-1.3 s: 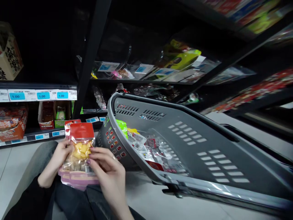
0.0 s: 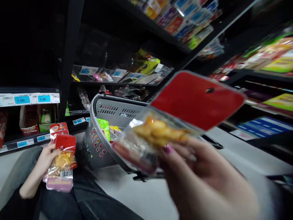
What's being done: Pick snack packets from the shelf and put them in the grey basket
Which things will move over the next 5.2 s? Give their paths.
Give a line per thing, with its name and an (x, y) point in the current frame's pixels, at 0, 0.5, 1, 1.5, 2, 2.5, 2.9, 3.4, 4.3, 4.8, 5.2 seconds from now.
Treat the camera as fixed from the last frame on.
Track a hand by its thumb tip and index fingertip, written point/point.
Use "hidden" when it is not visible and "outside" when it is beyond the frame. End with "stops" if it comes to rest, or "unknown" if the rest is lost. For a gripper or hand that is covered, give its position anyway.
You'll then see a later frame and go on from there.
stack of red-topped snack packets: (60, 159) (61, 158) (62, 159) (66, 157) (63, 157) (64, 157) (64, 156) (64, 157) (71, 159) (68, 160) (68, 163)
red and pink snack packet: (167, 125) (105, 129) hidden hidden hidden hidden hidden hidden hidden hidden hidden
red and pink snack packet: (63, 161) (63, 162) (65, 162) (69, 166) (90, 155) (162, 190) (155, 124) hidden hidden hidden hidden
red and pink snack packet: hidden hidden hidden hidden (64, 160) (64, 159) (64, 159) (64, 159) (71, 164) (69, 165) (68, 166)
left hand: (62, 149)/(64, 147) (64, 150)/(65, 148) (64, 150)/(66, 147) (66, 151)/(70, 149) (69, 154)/(68, 146) (68, 153)/(67, 146) (67, 153)/(66, 146) (67, 153)/(67, 145) (69, 151)/(73, 145) (62, 142)/(72, 146) (69, 152)/(71, 151)
right hand: (148, 139)/(151, 133) (106, 132)/(107, 133) unknown

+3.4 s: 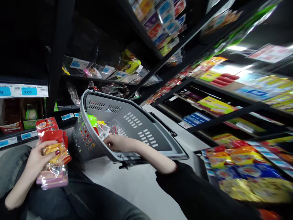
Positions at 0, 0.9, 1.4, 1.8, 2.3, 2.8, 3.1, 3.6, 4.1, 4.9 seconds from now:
stack of red-topped snack packets: (53, 154) (61, 156) (58, 157) (57, 159) (57, 158) (56, 161) (55, 161) (58, 160) stops
red and pink snack packet: (53, 156) (61, 160) (59, 162) (58, 163) (60, 160) (71, 155) (73, 159) (122, 181) (117, 122) hidden
left hand: (57, 150)/(56, 142) (59, 148)/(62, 141) (51, 139)/(61, 142) (59, 149)/(61, 147) (62, 160)/(63, 151) (61, 155)/(61, 146) (60, 154)/(59, 145) stops
right hand: (112, 147)/(109, 148) (67, 160)/(68, 158) (68, 161)/(66, 160) (68, 161)/(66, 162) (71, 158)/(69, 160) (81, 156)/(79, 157) (84, 162)/(83, 165) (116, 174)/(99, 172) (124, 127)/(129, 130) (112, 138)/(111, 136)

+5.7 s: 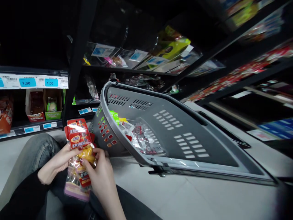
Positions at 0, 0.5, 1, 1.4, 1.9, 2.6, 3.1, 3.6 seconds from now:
stack of red-topped snack packets: (77, 159) (76, 156) (75, 150) (76, 152) (76, 154) (77, 154) (78, 153) (79, 166)
red-edged yellow snack packet: (84, 158) (92, 158) (103, 164) (161, 206) (171, 213) (139, 132) hidden hidden
red-edged yellow snack packet: hidden (78, 143) (77, 142) (78, 142) (78, 143) (79, 143) (80, 144) (86, 151)
left hand: (82, 146)/(84, 143) (78, 140)/(80, 138) (80, 146)/(80, 138) (81, 147)/(81, 141) (80, 148)/(80, 141) (81, 147)/(81, 139) (82, 147)/(82, 140) (85, 162)/(88, 145)
right hand: (87, 159)/(91, 152) (88, 158)/(96, 159) (98, 170)/(110, 162) (139, 193)/(130, 197) (148, 182)/(122, 188) (147, 138)/(146, 137) (140, 130)/(136, 134) (91, 152)/(94, 147)

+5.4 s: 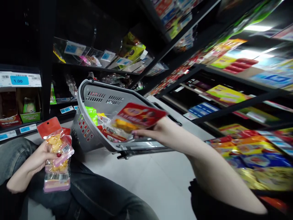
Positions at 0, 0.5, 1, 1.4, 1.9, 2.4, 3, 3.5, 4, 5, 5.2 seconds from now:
stack of red-topped snack packets: (57, 155) (58, 156) (59, 171) (59, 175) (55, 153) (55, 153) (56, 149) (57, 150) (57, 150) (57, 152) (59, 150)
red and pink snack packet: (56, 142) (58, 143) (63, 152) (69, 146) (76, 155) (71, 159) (74, 159) (107, 168) (128, 116) hidden hidden
red and pink snack packet: hidden hidden hidden hidden (57, 155) (56, 154) (56, 150) (57, 151) (57, 151) (60, 154) (66, 152)
left hand: (60, 157)/(62, 143) (60, 159)/(63, 142) (65, 172)/(72, 147) (65, 158)/(66, 139) (59, 143)/(56, 138) (60, 144)/(56, 144) (57, 139)/(55, 142) (57, 139)/(55, 142) (58, 139)/(58, 141) (61, 141)/(60, 145) (62, 142)/(62, 146)

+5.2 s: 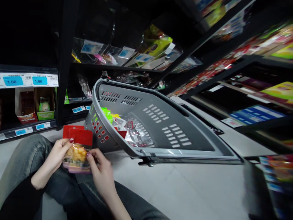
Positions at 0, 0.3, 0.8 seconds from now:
red and pink snack packet: (79, 152) (92, 162) (133, 181)
right hand: (87, 153)/(87, 158) (104, 158)/(101, 163) (121, 173)/(116, 179)

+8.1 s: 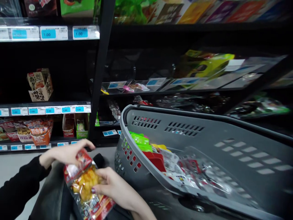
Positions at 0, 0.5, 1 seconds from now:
bunch of red-edged yellow snack packets: (88, 186) (89, 175) (89, 175)
left hand: (83, 161)/(90, 147) (76, 124)/(75, 121) unknown
right hand: (94, 191)/(92, 189) (94, 180)/(91, 175) (93, 180)/(90, 175)

